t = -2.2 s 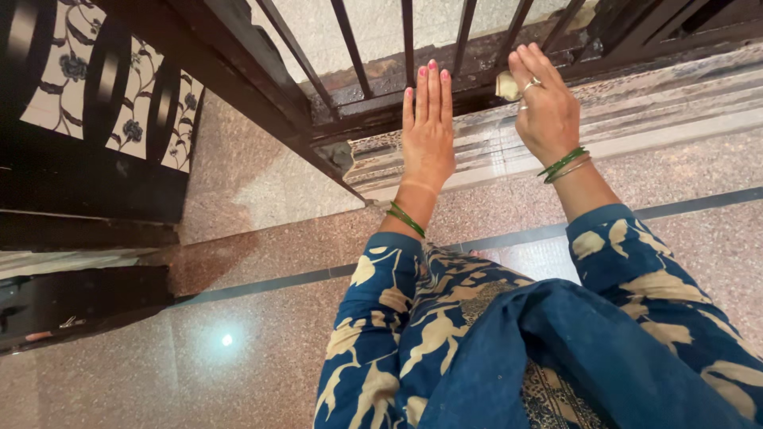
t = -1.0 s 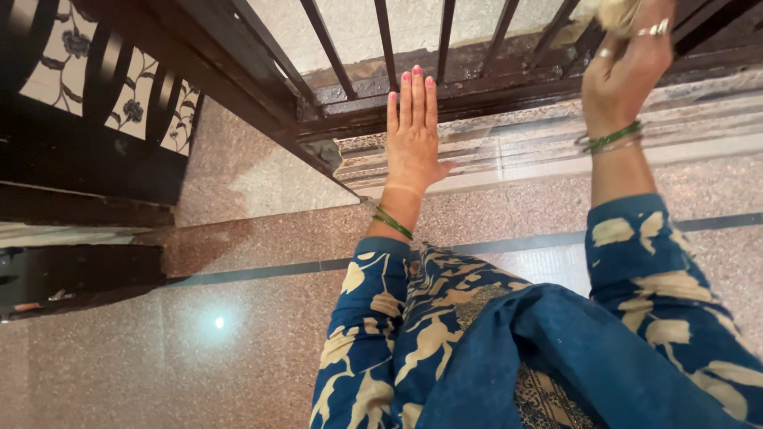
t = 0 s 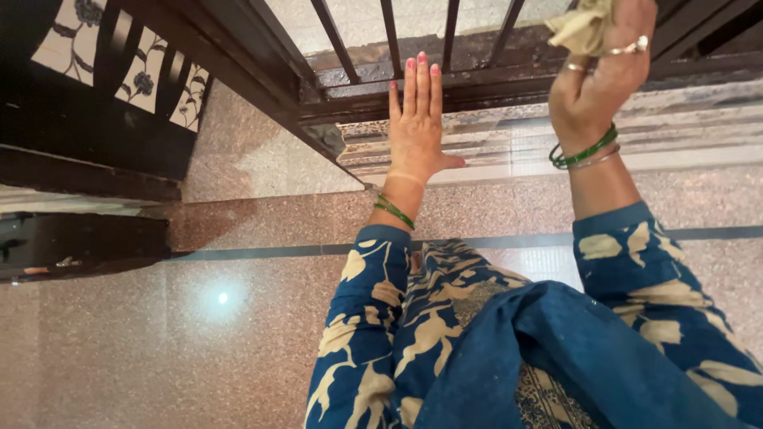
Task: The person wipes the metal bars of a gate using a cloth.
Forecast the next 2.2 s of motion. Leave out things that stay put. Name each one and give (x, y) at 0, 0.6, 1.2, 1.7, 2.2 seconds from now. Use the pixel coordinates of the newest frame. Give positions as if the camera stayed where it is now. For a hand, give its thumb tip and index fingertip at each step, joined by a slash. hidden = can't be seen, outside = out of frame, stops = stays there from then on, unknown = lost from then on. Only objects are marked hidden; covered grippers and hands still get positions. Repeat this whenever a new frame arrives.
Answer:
cream cleaning cloth: (581, 26) (477, 78) (460, 93) (436, 67) (407, 75)
left hand: (465, 166)/(429, 62) (438, 109)/(394, 55) (427, 136)/(410, 66) (409, 132)/(371, 71) (417, 128)/(370, 61)
right hand: (592, 48)/outside (499, 74)/(487, 36) (482, 102)/(460, 63) (455, 62)/(450, 57) (421, 82)/(407, 57)

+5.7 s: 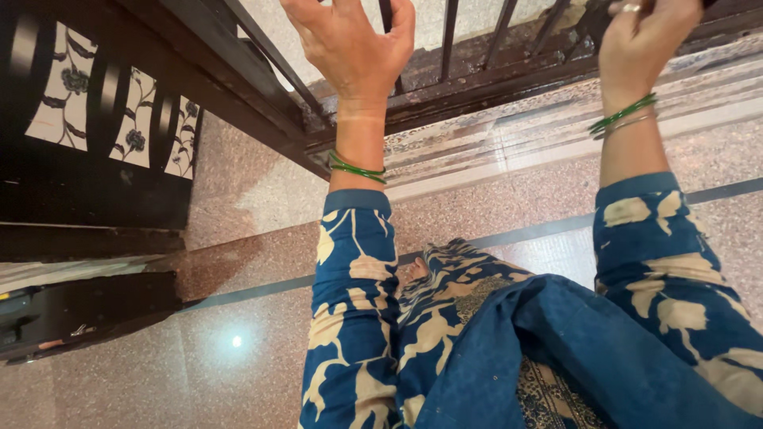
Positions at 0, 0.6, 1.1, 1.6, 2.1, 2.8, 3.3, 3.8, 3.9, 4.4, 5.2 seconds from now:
cream cleaning cloth: hidden (527, 57) (518, 54) (468, 70) (470, 75) (427, 87) (394, 99) (433, 85) (428, 87) (474, 74) (542, 71)
left hand: outside (420, 60)/(363, 25) (431, 125)/(383, 76) (411, 154)/(390, 84) (421, 159)/(395, 101) (405, 154)/(356, 91) (405, 154)/(360, 93) (392, 152)/(357, 94) (395, 152)/(354, 95) (403, 156)/(353, 95) (405, 156)/(350, 97)
right hand: outside (557, 63)/(551, 27) (539, 70)/(526, 49) (484, 90)/(471, 73) (478, 97)/(459, 73) (450, 111)/(427, 98) (417, 125)/(393, 105) (444, 108)/(426, 98) (449, 111)/(429, 99) (494, 89)/(475, 73) (558, 79)/(545, 59)

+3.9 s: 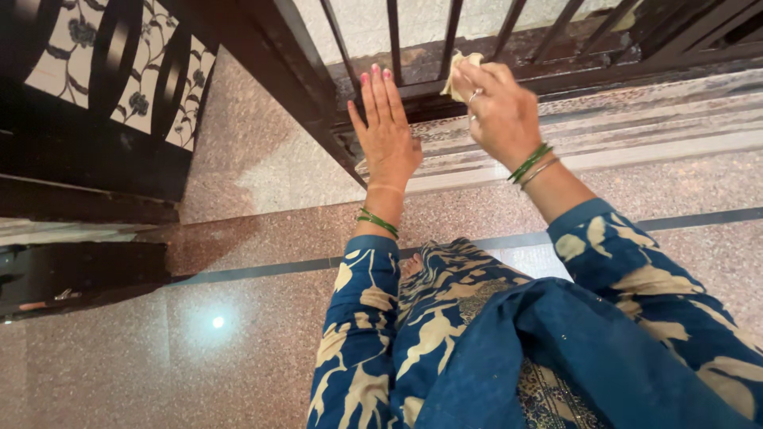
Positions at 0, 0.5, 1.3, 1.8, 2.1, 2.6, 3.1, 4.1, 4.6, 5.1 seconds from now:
cream cleaning cloth: (459, 72) (506, 63) (574, 66) (600, 53) (618, 64) (577, 77) (541, 79) (449, 97) (407, 102) (428, 94)
left hand: (415, 137)/(382, 74) (422, 142)/(381, 74) (425, 142)/(378, 75) (428, 141)/(376, 75) (427, 142)/(376, 76) (424, 143)/(374, 77) (422, 146)/(374, 79) (424, 151)/(383, 79) (419, 157)/(389, 80) (424, 154)/(412, 99)
right hand: (476, 99)/(459, 84) (524, 81)/(507, 62) (589, 76)/(579, 55) (606, 80)/(602, 50) (631, 84)/(634, 48) (589, 94)/(584, 71) (551, 102)/(548, 79) (471, 113)/(459, 91) (426, 126)/(402, 96) (444, 126)/(426, 101)

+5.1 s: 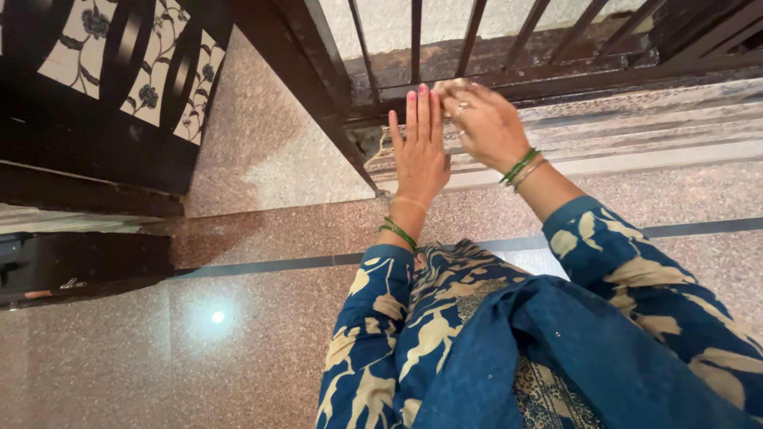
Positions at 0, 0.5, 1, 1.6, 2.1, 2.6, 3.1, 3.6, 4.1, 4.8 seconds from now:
cream cleaning cloth: (447, 87) (526, 78) (543, 61) (596, 39) (586, 52) (545, 59) (517, 63) (502, 67) (499, 78) (459, 91)
left hand: (439, 148)/(431, 92) (484, 134)/(472, 71) (484, 127)/(477, 56) (513, 119)/(538, 55) (500, 121)/(524, 59) (461, 125)/(478, 62) (490, 143)/(492, 73) (449, 130)/(457, 65) (464, 119)/(433, 75) (438, 129)/(440, 73)
right hand: (462, 120)/(444, 94) (548, 92)/(541, 71) (560, 86)/(550, 60) (607, 72)/(601, 32) (600, 74)/(593, 37) (560, 85)/(548, 49) (532, 93)/(515, 58) (525, 88)/(508, 61) (516, 98)/(499, 70) (473, 110)/(454, 92)

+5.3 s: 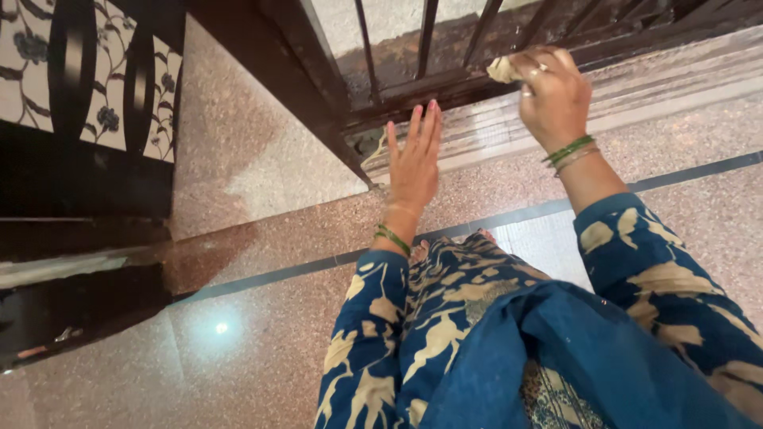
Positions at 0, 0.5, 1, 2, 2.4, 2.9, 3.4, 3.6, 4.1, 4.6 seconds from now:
cream cleaning cloth: (503, 69) (552, 54) (549, 50) (542, 42) (617, 24) outside outside outside outside (598, 8)
left hand: (416, 155)/(438, 107) (457, 123)/(463, 63) (478, 139)/(465, 56) (532, 113)/(518, 41) (542, 96)/(566, 18) (615, 107)/(583, 20) (651, 78)/outside (581, 88)/outside (516, 114)/(498, 30) (510, 114)/(492, 27)
right hand: (529, 74)/(509, 63) (573, 71)/(558, 51) (571, 62)/(556, 42) (566, 59)/(549, 36) (627, 35)/(617, 19) (696, 9)/outside (672, 3)/outside outside (608, 22)/outside (622, 13)/outside

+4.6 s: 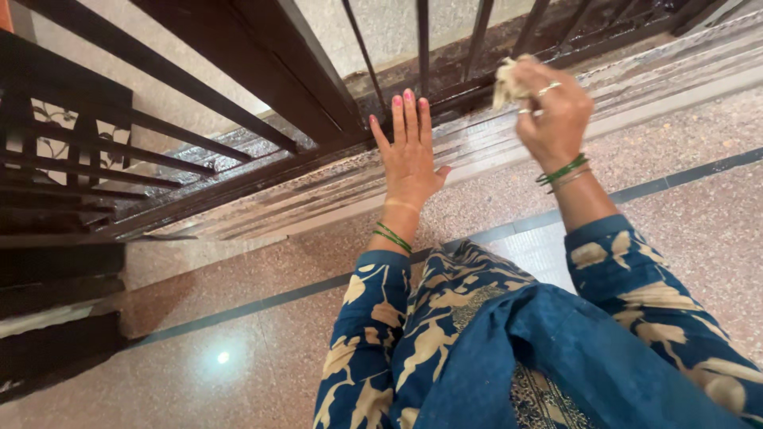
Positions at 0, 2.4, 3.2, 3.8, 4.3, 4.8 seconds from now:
cream cleaning cloth: (509, 83) hidden (586, 11) (463, 101) (433, 136) (503, 93)
left hand: (449, 172)/(420, 98) (435, 147)/(394, 92) (446, 148)/(413, 95) (395, 180)/(396, 129) (430, 157)/(412, 117) (422, 171)/(404, 111)

